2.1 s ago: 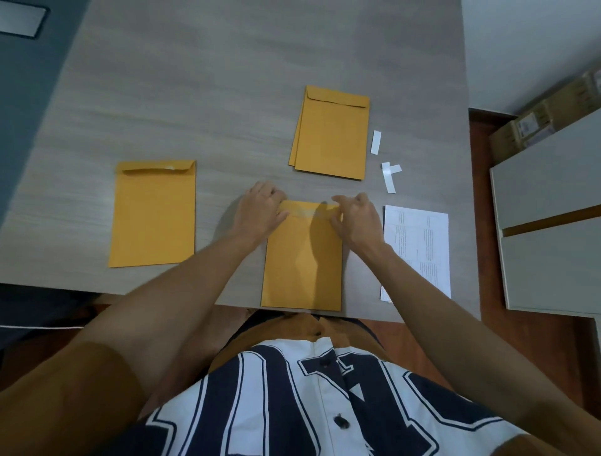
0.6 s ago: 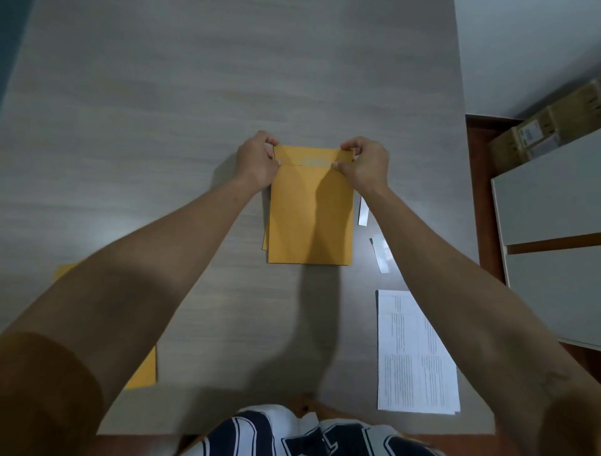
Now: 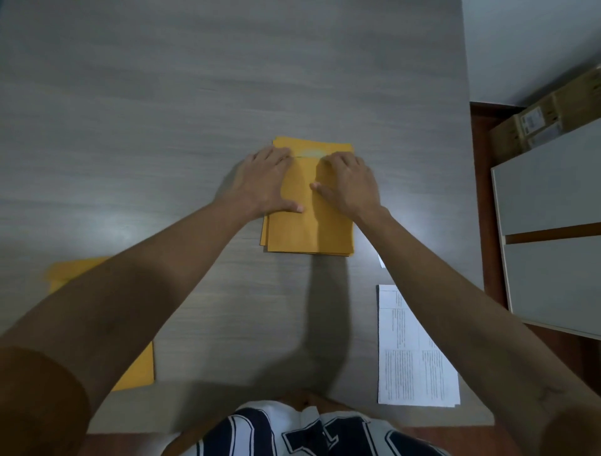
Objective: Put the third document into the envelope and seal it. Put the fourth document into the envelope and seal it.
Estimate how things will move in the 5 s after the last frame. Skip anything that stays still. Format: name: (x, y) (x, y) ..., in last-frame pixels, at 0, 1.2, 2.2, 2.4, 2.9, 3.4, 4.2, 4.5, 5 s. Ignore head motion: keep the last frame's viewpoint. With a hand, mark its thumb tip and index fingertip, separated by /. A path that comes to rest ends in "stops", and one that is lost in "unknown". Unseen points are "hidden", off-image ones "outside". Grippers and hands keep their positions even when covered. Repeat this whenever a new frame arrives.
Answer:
yellow envelope: (137, 367) (137, 367) (75, 374) (82, 365) (105, 365) (220, 373) (264, 371) (275, 371) (267, 363)
left hand: (305, 207)/(291, 155) (305, 230)/(291, 154) (165, 293)/(124, 262) (109, 329)/(64, 305) (118, 359)/(96, 333) (231, 343)/(214, 296) (276, 357)/(289, 279) (277, 359)/(305, 288) (264, 343)/(316, 291)
right hand: (316, 182)/(328, 158) (327, 241)/(330, 163) (194, 285)/(201, 254) (152, 324)/(155, 287) (157, 358)/(159, 324) (258, 365)/(266, 355) (324, 330)/(333, 313) (340, 329)/(347, 317) (331, 313)/(327, 287)

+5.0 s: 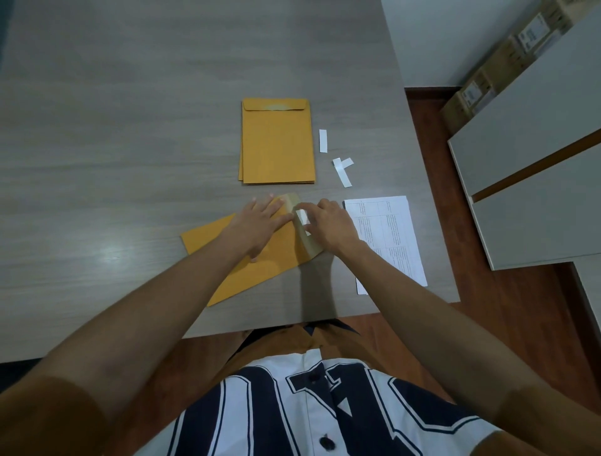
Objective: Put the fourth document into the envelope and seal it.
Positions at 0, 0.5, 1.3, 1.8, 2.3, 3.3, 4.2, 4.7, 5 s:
yellow envelope: (254, 252) (255, 254) (256, 233) (256, 233) (256, 233) (256, 233) (255, 258) (253, 245) (253, 245)
white printed document: (386, 241) (386, 241) (385, 245) (385, 246) (382, 247) (243, 199) (293, 198) (355, 201) (355, 202)
left hand: (253, 258)/(291, 207) (277, 243)/(288, 204) (363, 236)/(361, 199) (361, 242)/(359, 201) (378, 223)/(373, 216) (214, 223)/(205, 200) (239, 224)/(208, 197) (307, 234)/(253, 206) (310, 236)/(253, 205)
right hand: (305, 222)/(300, 204) (330, 209)/(329, 198) (383, 247)/(415, 231) (382, 249)/(412, 229) (382, 251)/(409, 228) (269, 193)/(275, 183) (314, 205)/(320, 193) (372, 205)/(378, 191) (371, 204)/(377, 190)

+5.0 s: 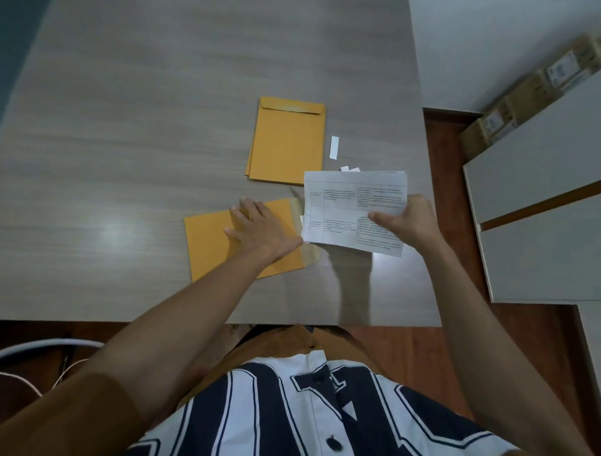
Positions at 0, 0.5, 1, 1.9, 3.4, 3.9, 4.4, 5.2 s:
white printed document: (355, 211) (341, 224) (342, 224) (324, 229) hidden hidden hidden hidden
left hand: (306, 239)/(255, 201) (301, 237)/(257, 201) (297, 234)/(252, 203) (271, 277)/(266, 200) (282, 276)/(291, 199) (286, 255)/(281, 217) stops
right hand: (371, 215)/(379, 203) (355, 231)/(357, 217) (357, 231)/(354, 215) (345, 225)/(343, 221) (292, 231)/(288, 232) (306, 235)/(305, 228) (303, 234)/(303, 226) (308, 219)/(306, 217)

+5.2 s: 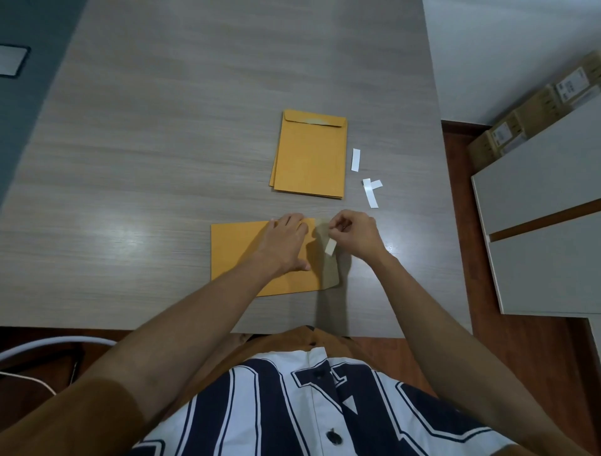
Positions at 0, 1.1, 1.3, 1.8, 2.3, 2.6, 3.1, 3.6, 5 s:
yellow envelope: (270, 258) (270, 276) (271, 278) (275, 274) (272, 273) (277, 275) (262, 275) (259, 283) (307, 188)
white adhesive backing strip: (331, 245) (381, 206) (381, 206) (381, 206) (381, 206) (381, 206) (381, 206) (381, 206) hidden
left hand: (310, 265)/(305, 229) (290, 237)/(283, 219) (284, 243)/(299, 217) (291, 247)/(298, 219) (312, 273)/(320, 242) (288, 250)/(292, 219) (280, 244)/(276, 224) (270, 241)/(272, 213) (296, 137)/(287, 133)
right hand: (333, 230)/(331, 229) (318, 257)/(317, 241) (307, 263)/(311, 243) (318, 265)/(319, 244) (327, 277)/(329, 255) (328, 277)/(328, 257) (305, 251)/(315, 248) (290, 254)/(304, 250) (329, 146)/(337, 139)

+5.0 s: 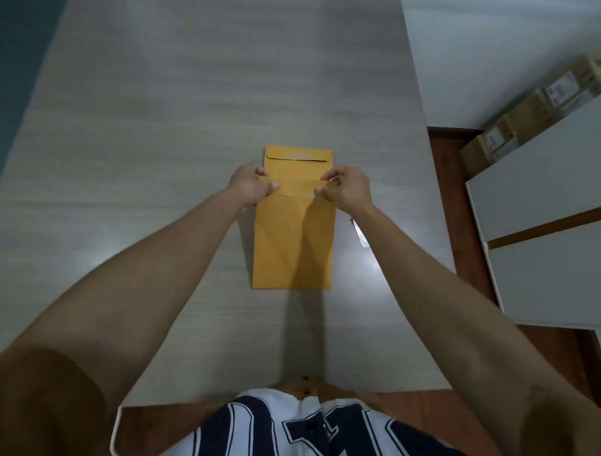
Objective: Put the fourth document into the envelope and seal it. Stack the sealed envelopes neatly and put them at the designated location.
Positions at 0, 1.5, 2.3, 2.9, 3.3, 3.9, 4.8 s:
yellow envelope: (294, 234) (298, 195) (293, 199) (286, 180) (286, 182) (285, 182) (289, 246)
stack of yellow envelopes: (299, 167) (296, 203) (295, 206) (291, 182) (291, 184) (290, 185) (292, 247)
left hand: (279, 182)/(269, 178) (288, 161)/(286, 147) (271, 177)/(259, 164) (274, 161)/(267, 152) (274, 168)/(272, 157) (278, 150)/(270, 146) (277, 198)/(269, 201)
right hand: (315, 189)/(322, 181) (306, 168)/(325, 157) (292, 158)/(310, 155) (310, 170)/(323, 162) (309, 167)/(315, 161) (301, 162)/(312, 153) (289, 205)/(305, 206)

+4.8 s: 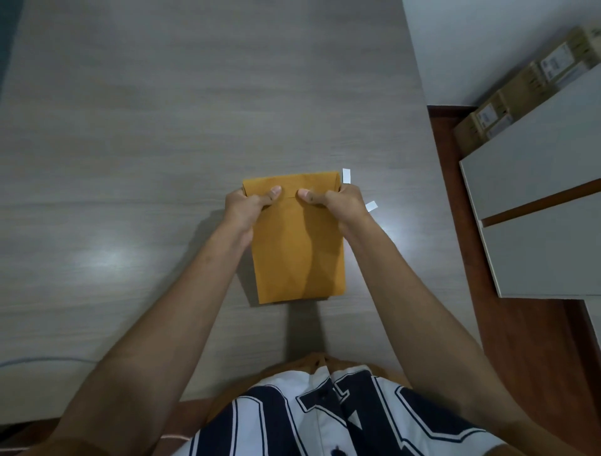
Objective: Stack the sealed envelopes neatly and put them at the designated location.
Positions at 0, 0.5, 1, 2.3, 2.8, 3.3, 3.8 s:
yellow envelope: (297, 237) (296, 230) (311, 247) outside outside outside outside
stack of yellow envelopes: (297, 237) (296, 230) (311, 247) outside outside outside outside
left hand: (282, 188)/(273, 191) (279, 177)/(271, 180) (297, 212)/(289, 199) outside outside outside outside
right hand: (295, 195)/(310, 195) (312, 211)/(315, 201) (335, 234)/(338, 222) outside outside outside outside

